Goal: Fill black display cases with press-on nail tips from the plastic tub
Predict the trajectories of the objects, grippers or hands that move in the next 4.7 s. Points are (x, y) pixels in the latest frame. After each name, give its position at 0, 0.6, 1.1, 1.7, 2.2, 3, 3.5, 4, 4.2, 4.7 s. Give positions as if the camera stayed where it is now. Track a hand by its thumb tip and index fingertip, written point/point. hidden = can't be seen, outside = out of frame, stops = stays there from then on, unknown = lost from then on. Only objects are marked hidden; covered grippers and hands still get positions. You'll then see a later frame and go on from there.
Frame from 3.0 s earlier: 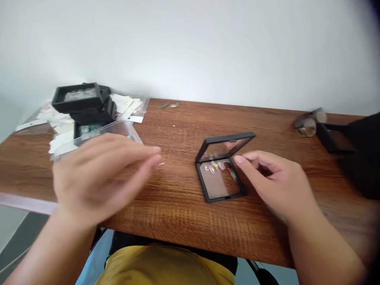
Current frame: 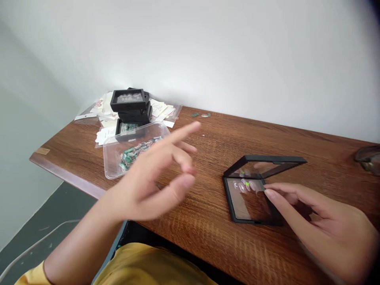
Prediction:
black hinged display case: (254, 188) (254, 188) (254, 188) (254, 188) (254, 188) (260, 187) (250, 182) (249, 181) (250, 181) (253, 182)
long pink press-on nail tip: (194, 171) (270, 199) (267, 211) (260, 208) (250, 207) (287, 190) (270, 185) (266, 181) (265, 180) (267, 182)
left hand: (190, 180)/(188, 183) (262, 210)/(250, 214) (250, 210)/(242, 223) (254, 207)/(237, 223) (244, 204)/(235, 215) (243, 217)/(243, 224) (232, 220)/(238, 216) (231, 218)/(240, 216) (232, 218)/(240, 215) (230, 218)/(237, 213)
right hand: (271, 196)/(268, 190) (282, 208)/(279, 194) (245, 218)/(244, 197) (236, 222)/(236, 196) (233, 212)/(238, 193) (272, 188)/(267, 176) (261, 189)/(254, 174) (262, 187)/(263, 181) (263, 185)/(264, 182) (267, 182)/(264, 182)

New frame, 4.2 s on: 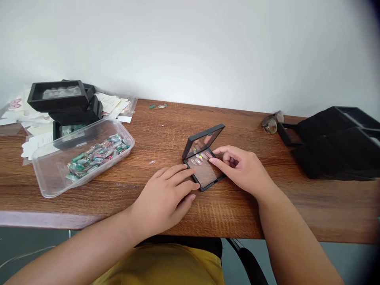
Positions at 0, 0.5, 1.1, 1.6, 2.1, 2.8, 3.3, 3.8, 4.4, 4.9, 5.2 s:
left hand: (192, 194)/(198, 188) (191, 194)/(196, 188) (192, 194)/(197, 186) (202, 199)/(200, 175) (194, 197)/(198, 178) (101, 152)/(105, 148) (102, 146)/(108, 139) (98, 140)/(94, 137) (107, 148)/(108, 145) (100, 150)/(105, 150) (94, 153)/(106, 144)

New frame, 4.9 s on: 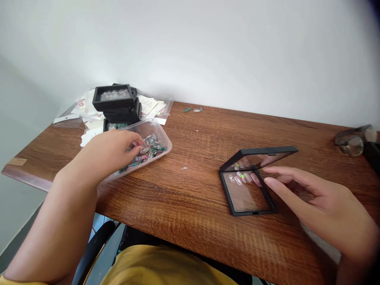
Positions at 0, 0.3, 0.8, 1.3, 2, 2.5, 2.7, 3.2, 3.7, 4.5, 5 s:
small silver-decorated press-on nail tip: hidden hidden hidden hidden hidden hidden (140, 154) (183, 195) (185, 203) (187, 200) hidden
left hand: (138, 148)/(141, 148) (132, 150)/(142, 143) (138, 150)/(139, 151) (136, 148)/(133, 148) (136, 149)/(133, 147) (135, 148)/(133, 150) (137, 148)/(136, 156) (176, 190)/(184, 195) (178, 201)/(185, 203) (180, 199)/(183, 201) (181, 195)/(184, 199)

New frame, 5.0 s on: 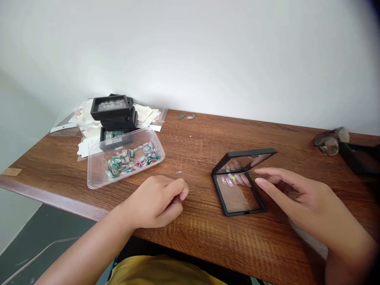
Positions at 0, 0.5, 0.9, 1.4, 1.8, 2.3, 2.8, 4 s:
small silver-decorated press-on nail tip: hidden hidden hidden hidden hidden hidden (227, 219) (242, 189)
left hand: (176, 198)/(179, 202) (177, 198)/(182, 206) (175, 203)/(180, 211) (179, 199)/(184, 205) (179, 199)/(187, 204) (191, 204)/(207, 202) (221, 221)/(220, 221) (217, 225)/(226, 210)
right hand: (258, 182)/(254, 173) (258, 183)/(254, 173) (257, 182)/(253, 174) (256, 182)/(253, 174) (256, 181)/(253, 174) (262, 183)/(258, 175) (224, 225)/(220, 218) (245, 191)/(241, 192)

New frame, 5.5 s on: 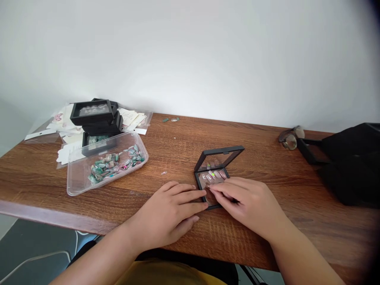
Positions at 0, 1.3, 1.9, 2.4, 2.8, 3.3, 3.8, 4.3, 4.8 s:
right hand: (219, 187)/(212, 191) (211, 187)/(217, 194) (211, 182)/(212, 191) (212, 183)/(212, 192) (213, 184)/(211, 188) (216, 182)/(213, 185) stops

